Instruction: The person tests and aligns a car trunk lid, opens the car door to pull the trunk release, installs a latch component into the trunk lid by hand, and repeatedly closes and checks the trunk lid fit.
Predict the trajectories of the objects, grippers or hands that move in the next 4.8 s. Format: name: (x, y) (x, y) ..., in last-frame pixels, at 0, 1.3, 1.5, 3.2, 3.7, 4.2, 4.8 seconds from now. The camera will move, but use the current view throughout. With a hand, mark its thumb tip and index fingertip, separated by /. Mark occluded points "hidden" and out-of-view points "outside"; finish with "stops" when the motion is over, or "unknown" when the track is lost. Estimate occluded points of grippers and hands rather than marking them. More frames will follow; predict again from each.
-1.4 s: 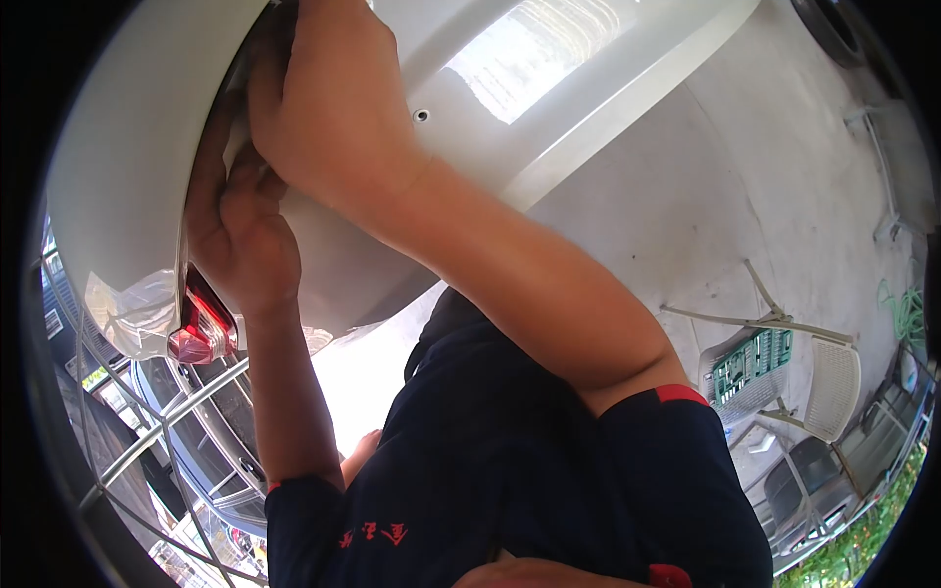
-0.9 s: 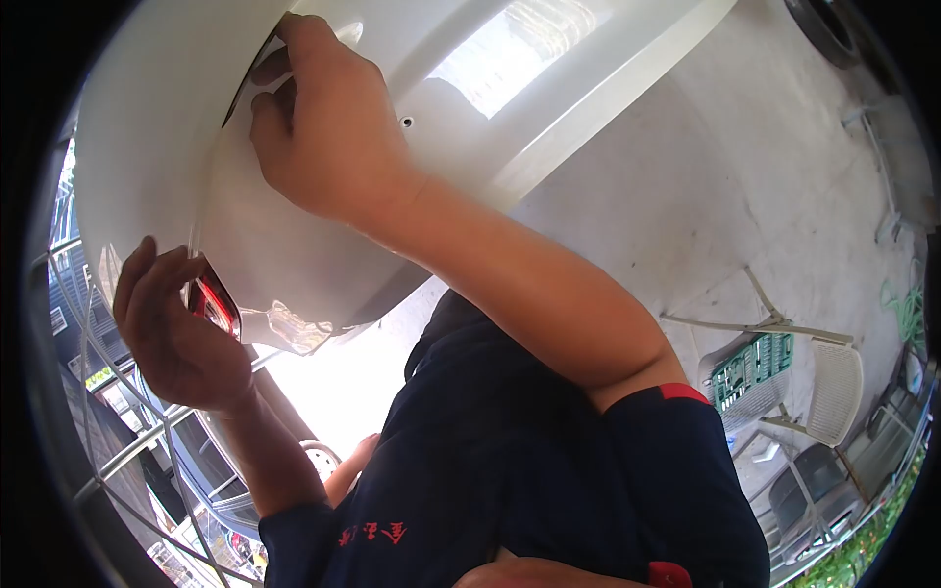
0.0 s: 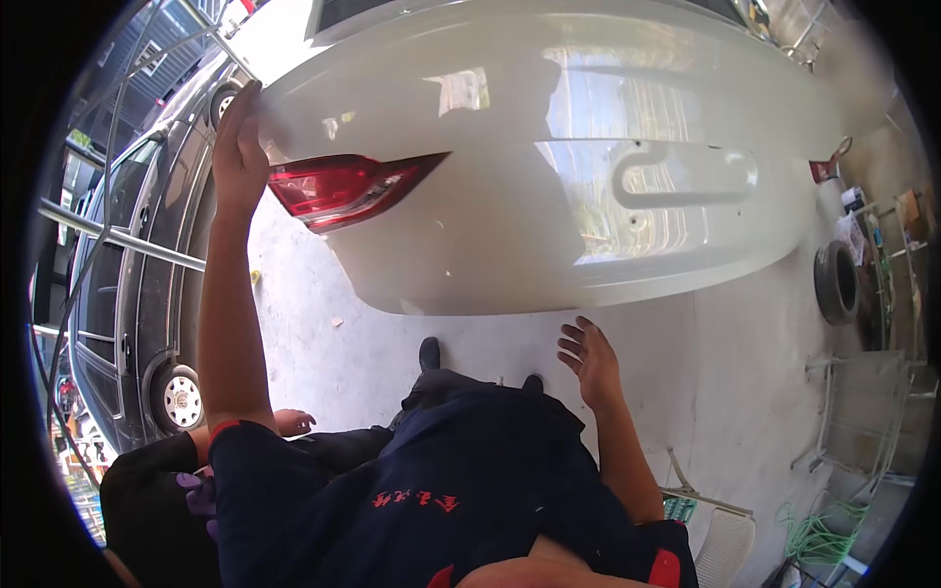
white car trunk lid: (566, 132) (318, 51) (287, 2) hidden hidden (251, 8) outside
left hand: (249, 117)/(256, 84) (217, 78)/(234, 53) (250, 44)/(254, 26) unknown
right hand: (593, 327)/(579, 320) (445, 282)/(465, 269) (321, 245)/(361, 232) unknown

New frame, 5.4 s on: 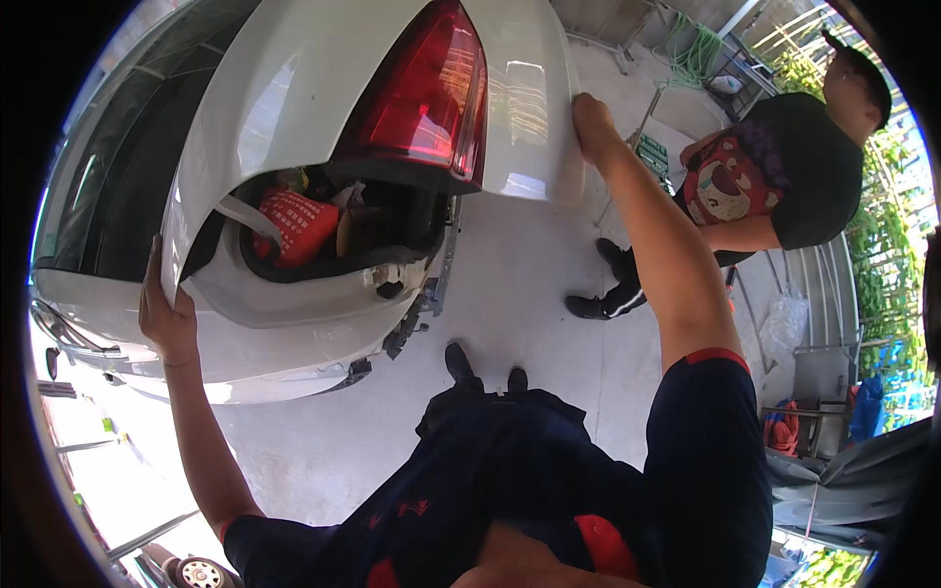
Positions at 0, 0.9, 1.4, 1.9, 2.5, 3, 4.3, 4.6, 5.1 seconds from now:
white car trunk lid: (338, 59) (381, 129) (367, 131) (377, 101) (382, 93) (381, 101) (339, 170) (336, 176) (334, 207)
left hand: (166, 275)/(153, 247) (470, 100)/(457, 65) (452, 93)/(442, 76) (457, 87)/(442, 66) (465, 64)/(447, 41) (477, 64)/(457, 38) (395, 246)/(378, 227) (396, 254)/(383, 234) (284, 327)/(266, 308)
right hand: (573, 99)/(566, 112) (487, 178)/(482, 191) (442, 104)/(430, 115) (448, 96)/(436, 106) (444, 106)/(436, 116) (460, 104)/(451, 113) (441, 102)/(439, 91) (438, 110)/(437, 100) (419, 140)/(426, 130)

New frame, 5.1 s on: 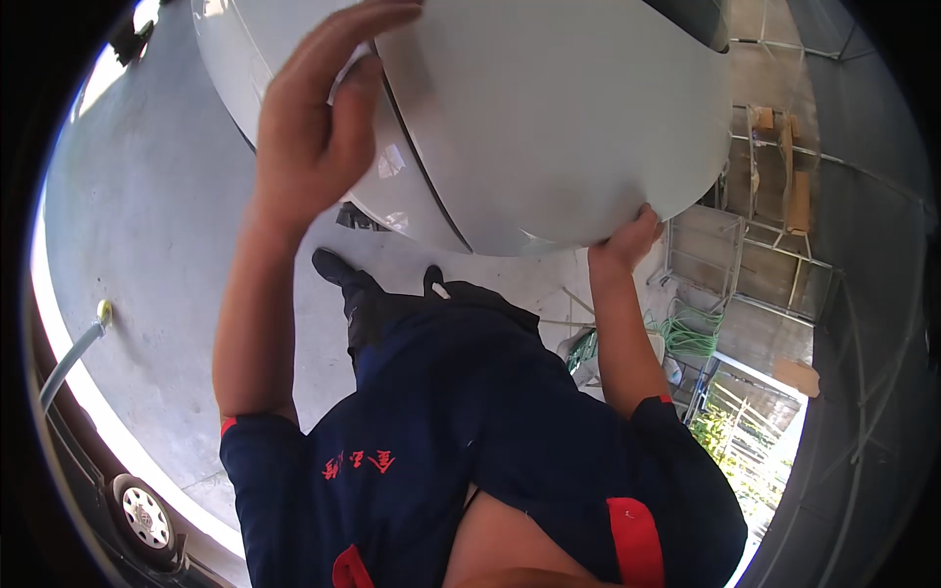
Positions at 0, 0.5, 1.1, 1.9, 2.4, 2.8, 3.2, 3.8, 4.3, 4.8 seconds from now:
white car trunk lid: (588, 125) (646, 244) (638, 195) (727, 152) (737, 116) (737, 104) (731, 95) (739, 104) (736, 117) (483, 27)
left hand: (390, 84)/(430, 35) (558, 201)/(577, 169) (643, 219)/(636, 185) (745, 166)/(749, 153) (732, 140)/(743, 125) (735, 137)/(742, 124) (740, 137)/(739, 123) (744, 134)/(743, 122) stops
right hand: (647, 203)/(646, 197) (636, 261)/(659, 233) (630, 317)/(624, 304) (704, 180)/(697, 174) (719, 136)/(711, 129) (727, 131)/(724, 122) (722, 130)/(720, 120) (720, 129)/(716, 120) (681, 137)/(678, 137) (687, 140)/(683, 141)

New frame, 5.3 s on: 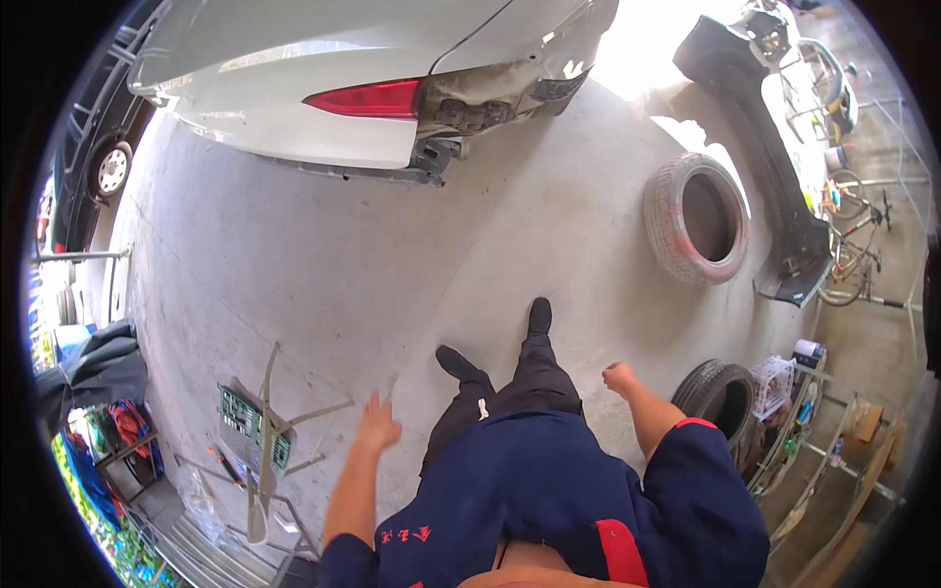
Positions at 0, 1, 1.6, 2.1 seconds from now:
left hand: (397, 425)/(388, 409) (230, 406)/(238, 408) (130, 287)/(135, 286) (127, 234)/(131, 235)
right hand: (602, 371)/(601, 372) (297, 221)/(305, 224) (202, 199)/(210, 201) (173, 154)/(179, 155)

